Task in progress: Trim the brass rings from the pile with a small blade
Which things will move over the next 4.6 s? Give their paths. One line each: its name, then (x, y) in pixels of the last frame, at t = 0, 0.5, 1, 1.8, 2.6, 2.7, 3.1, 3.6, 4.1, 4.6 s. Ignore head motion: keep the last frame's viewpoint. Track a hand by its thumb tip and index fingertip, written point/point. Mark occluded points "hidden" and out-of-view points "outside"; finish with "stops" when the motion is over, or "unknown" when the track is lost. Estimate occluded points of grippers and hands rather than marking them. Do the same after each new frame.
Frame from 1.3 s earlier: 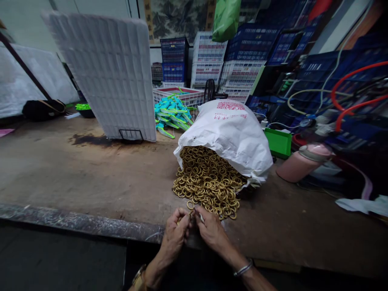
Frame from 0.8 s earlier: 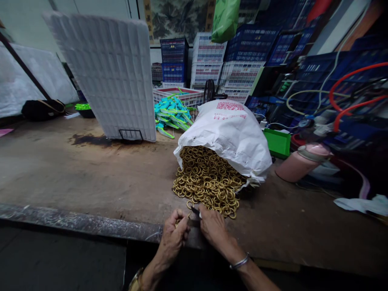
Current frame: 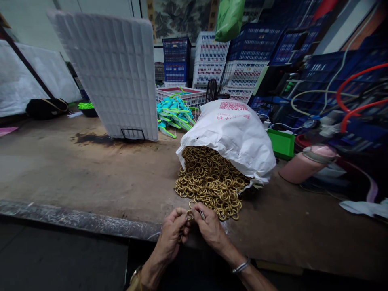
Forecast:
small trimming blade: (202, 213) (202, 211) (198, 221) (191, 208) (207, 208) (206, 209) (202, 210) (203, 209) (197, 222) (199, 214)
bunch of brass rings: (181, 234) hidden hidden (176, 239) (180, 233) (180, 230) (180, 223) (181, 230) (181, 237) (182, 246)
brass ring: (190, 216) (192, 220) (191, 216) (182, 224) hidden hidden hidden hidden hidden hidden
brass ring: (192, 205) (192, 205) (192, 205) (192, 203) (194, 214) (193, 215) (192, 215) (192, 216) (190, 217) (201, 242)
left hand: (188, 212)/(187, 215) (192, 214)/(191, 222) (189, 213)/(188, 221) (180, 213)/(183, 221) (186, 212)/(186, 215) (192, 213)/(192, 212) (194, 215)/(192, 222) (191, 215)/(193, 225) (191, 214)/(189, 224) (198, 238)/(195, 247)
right hand: (193, 210)/(192, 217) (192, 210)/(195, 218) (200, 224)/(192, 221) (195, 211)/(192, 205) (197, 211)/(199, 217) (195, 213)/(199, 220) (193, 211)/(196, 219) (193, 210)/(194, 218) (202, 230)/(192, 222) (206, 220)/(200, 217)

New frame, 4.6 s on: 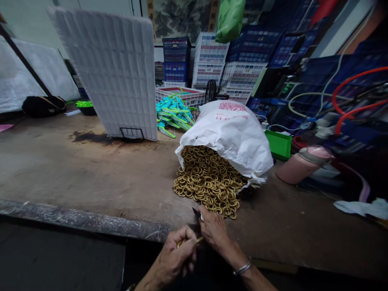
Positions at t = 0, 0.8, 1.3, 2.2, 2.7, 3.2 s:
small trimming blade: (198, 213) (205, 187) (213, 188) (217, 207) (216, 216) (207, 220)
right hand: (204, 219)/(198, 216) (211, 189)/(209, 186) (214, 189)/(209, 187) (208, 211)/(207, 214) (207, 212)/(210, 221) (212, 224)/(205, 222)

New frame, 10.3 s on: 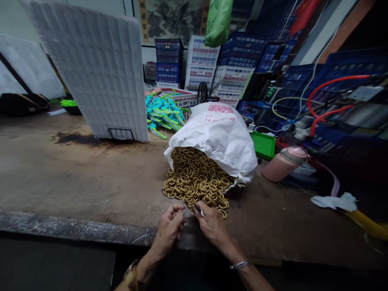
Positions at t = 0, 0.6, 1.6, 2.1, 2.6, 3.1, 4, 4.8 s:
small trimming blade: (199, 210) (199, 210) (188, 221) (199, 213) (208, 220) (207, 216) (201, 212) (192, 227)
bunch of brass rings: hidden hidden hidden hidden (173, 233) (183, 229) hidden hidden
brass ring: (195, 209) (187, 215) (181, 213) (189, 228) hidden hidden hidden hidden
brass ring: hidden hidden hidden hidden (200, 216) (200, 215) (189, 218) (185, 218)
left hand: (185, 211)/(184, 210) (187, 215)/(186, 221) (183, 214)/(180, 221) (187, 226)/(188, 237) (180, 214)/(183, 214) (192, 215)/(191, 214) (189, 217)/(189, 227) (186, 218)/(183, 227)
right hand: (198, 211)/(194, 211) (190, 210)/(192, 223) (194, 226)/(185, 221) (206, 220)/(197, 213) (207, 221)/(205, 216) (205, 218)/(203, 215) (191, 211)/(191, 220) (196, 234)/(185, 228)

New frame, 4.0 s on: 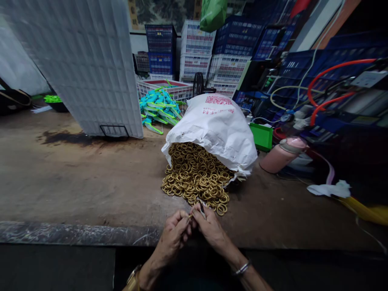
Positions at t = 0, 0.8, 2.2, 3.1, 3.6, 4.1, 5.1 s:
small trimming blade: (202, 209) (193, 224) (202, 202) (204, 208) (203, 208) (192, 219) (200, 207)
left hand: (190, 216)/(190, 225) (187, 217)/(184, 226) (186, 213)/(185, 217) (192, 214)/(191, 222) (189, 215)/(188, 222) (188, 213)/(187, 217) (184, 217)/(185, 218)
right hand: (192, 209)/(192, 218) (198, 231)/(186, 225) (206, 207)/(202, 201) (191, 208)/(193, 212) (194, 208)/(193, 215) (201, 224)/(190, 218) (203, 211)/(201, 205)

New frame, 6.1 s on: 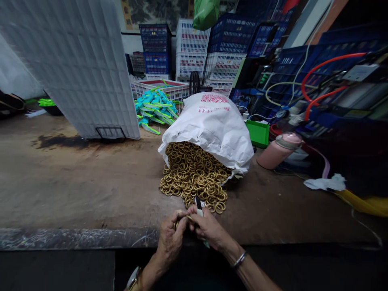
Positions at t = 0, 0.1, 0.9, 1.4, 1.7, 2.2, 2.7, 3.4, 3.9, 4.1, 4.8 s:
small trimming blade: (198, 205) (201, 205) (200, 212) (190, 221) (199, 206) (193, 202) (202, 201) (200, 202) (199, 204) (194, 215) (196, 204)
bunch of brass rings: (176, 224) (175, 223) hidden hidden (176, 241) (172, 233) (173, 216) (175, 220) (175, 226) (175, 228) (175, 236)
brass ring: hidden hidden hidden hidden hidden hidden (192, 206) (188, 213) (186, 213) (185, 212) (183, 215)
left hand: (188, 218)/(192, 217) (187, 217)/(190, 218) (187, 217)/(186, 224) (186, 217)/(183, 227) (182, 222)/(184, 229) (174, 214)/(179, 218) (185, 209)/(185, 206) (187, 214)/(190, 217) (183, 212)/(184, 220) (184, 211)/(182, 220) (180, 216)/(182, 226)
right hand: (189, 213)/(189, 215) (190, 208)/(191, 215) (192, 210)/(191, 217) (198, 224)/(189, 217) (203, 210)/(196, 204) (193, 204)/(193, 201) (194, 204)/(196, 210) (190, 207)/(192, 215) (190, 206)/(190, 215) (192, 216)/(187, 217) (197, 207)/(194, 203)

